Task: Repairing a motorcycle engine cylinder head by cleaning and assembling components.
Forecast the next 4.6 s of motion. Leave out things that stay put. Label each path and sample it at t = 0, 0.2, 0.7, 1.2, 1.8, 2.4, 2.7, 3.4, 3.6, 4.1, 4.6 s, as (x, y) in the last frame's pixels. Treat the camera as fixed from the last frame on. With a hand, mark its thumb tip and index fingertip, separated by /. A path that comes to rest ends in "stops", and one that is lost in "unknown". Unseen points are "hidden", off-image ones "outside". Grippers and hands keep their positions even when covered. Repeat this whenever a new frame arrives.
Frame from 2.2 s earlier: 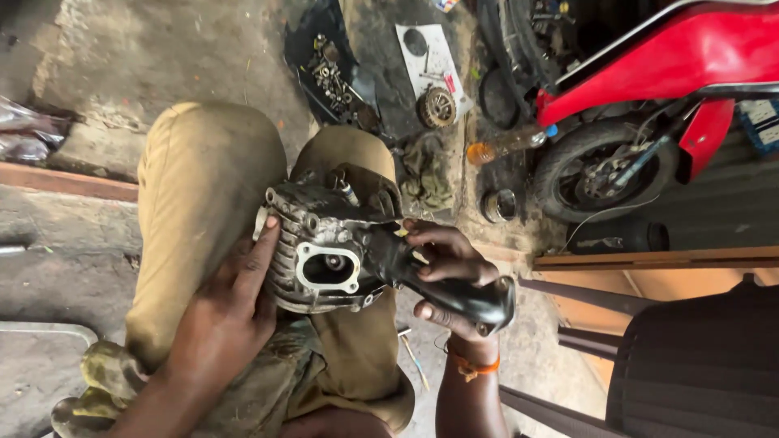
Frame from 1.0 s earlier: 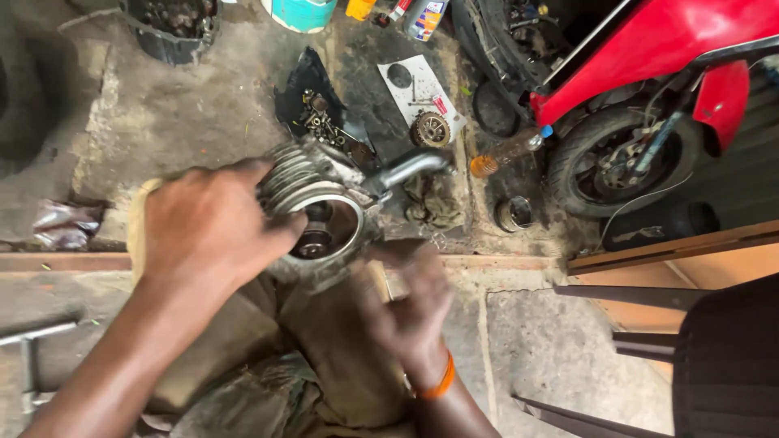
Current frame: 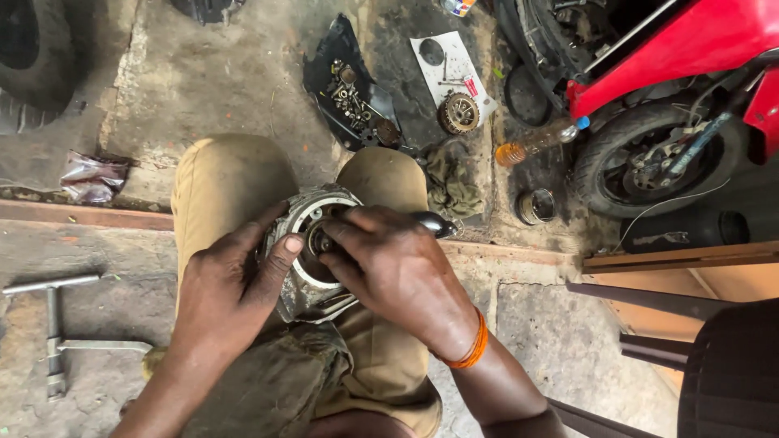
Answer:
finned cylinder head with black intake pipe: (312, 249) (314, 250) (315, 248) (329, 263) (328, 255) (320, 244) (316, 237) (307, 249) (307, 252) (308, 243) (308, 242)
left hand: (294, 239)/(279, 208) (301, 252)/(284, 212) (307, 267)/(278, 217) (304, 280)/(279, 229) (284, 285)/(268, 243) (271, 265)/(271, 230) (249, 251)/(266, 215) (275, 291)/(274, 265) (265, 284)/(262, 290) (277, 271)/(271, 253) (271, 277)/(262, 260)
right hand: (326, 261)/(329, 228) (321, 266)/(332, 249) (324, 282)/(337, 231) (439, 222)/(436, 204) (424, 322)/(454, 309) (417, 320)/(415, 331) (411, 313)/(448, 296) (399, 339)/(429, 319) (399, 332)/(421, 323) (403, 313)/(434, 293) (405, 312)/(435, 291)

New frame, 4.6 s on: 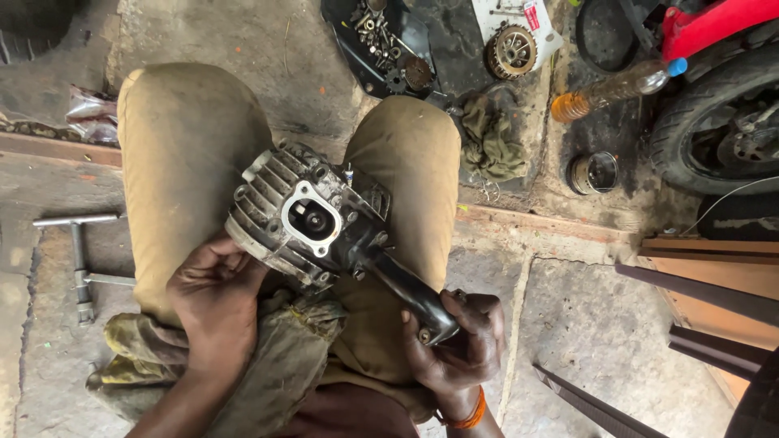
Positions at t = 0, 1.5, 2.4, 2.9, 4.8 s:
finned cylinder head with black intake pipe: (307, 217) (308, 218) (311, 218) (315, 198) hidden
left hand: (265, 249)/(254, 230) (271, 256)/(286, 269) (239, 231)/(226, 159) (282, 191)/(277, 134) unknown
right hand: (412, 311)/(450, 294) (415, 306)/(447, 293) (409, 295)/(452, 277) (459, 232)/(477, 227) (435, 122)/(438, 139)

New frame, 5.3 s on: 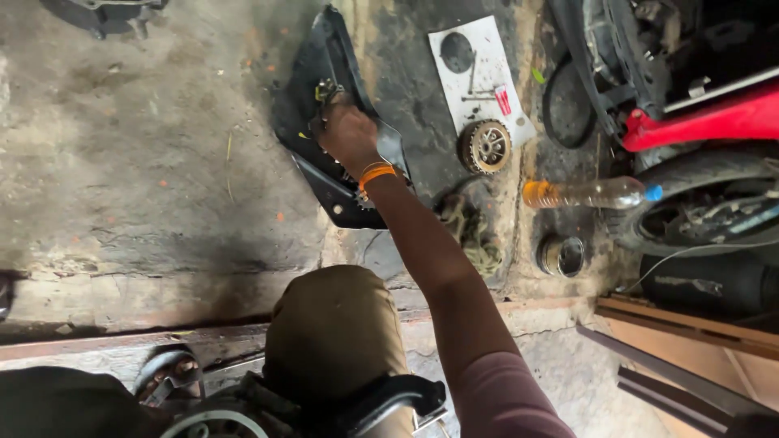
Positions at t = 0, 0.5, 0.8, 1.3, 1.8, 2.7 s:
small metal retainer plate: hidden hidden (423, 310) outside outside outside
right hand: (316, 121)/(331, 111) (324, 112)/(330, 107) (435, 312)/(430, 301) outside outside outside

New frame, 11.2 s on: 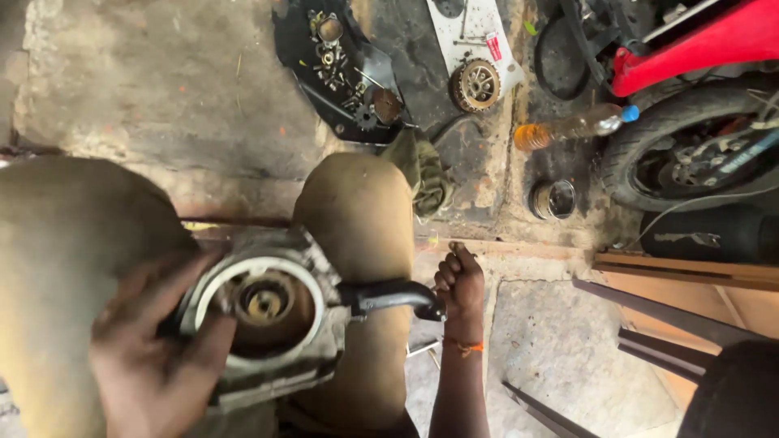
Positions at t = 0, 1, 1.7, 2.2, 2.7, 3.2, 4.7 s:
finned cylinder head with black intake pipe: (265, 316) (254, 332) (259, 309) stops
metal rocker arm: hidden hidden hidden hidden outside (377, 430) (346, 366)
left hand: (220, 307)/(204, 253) (191, 276)/(201, 250) (219, 234)/(192, 233) (125, 375)/(90, 330) outside outside outside
right hand: (461, 244)/(454, 248) outside/(326, 427) (322, 394)/(298, 379) (335, 392)/(325, 378) outside (384, 423)/(344, 390) (362, 386)/(349, 353)

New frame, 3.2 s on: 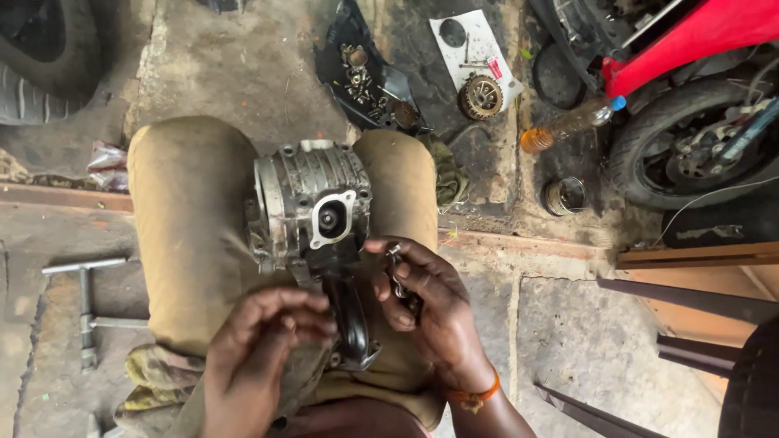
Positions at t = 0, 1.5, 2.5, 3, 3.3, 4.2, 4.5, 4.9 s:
metal rocker arm: (399, 274) (375, 251) (348, 266) (347, 273) (350, 273) (349, 234) stops
left hand: (284, 319)/(300, 295) (276, 295)/(276, 271) (335, 284)/(337, 264) (333, 282)/(321, 258) (338, 293)/(335, 265) (345, 312)/(316, 250) (338, 310)/(318, 243) (340, 302)/(322, 243)
right hand: (404, 265)/(375, 244) (387, 267)/(378, 244) (359, 282)/(356, 252) (346, 296)/(346, 260) (349, 286)/(352, 257) (356, 256)/(363, 232) (351, 252)/(363, 226) (349, 250)/(360, 227)

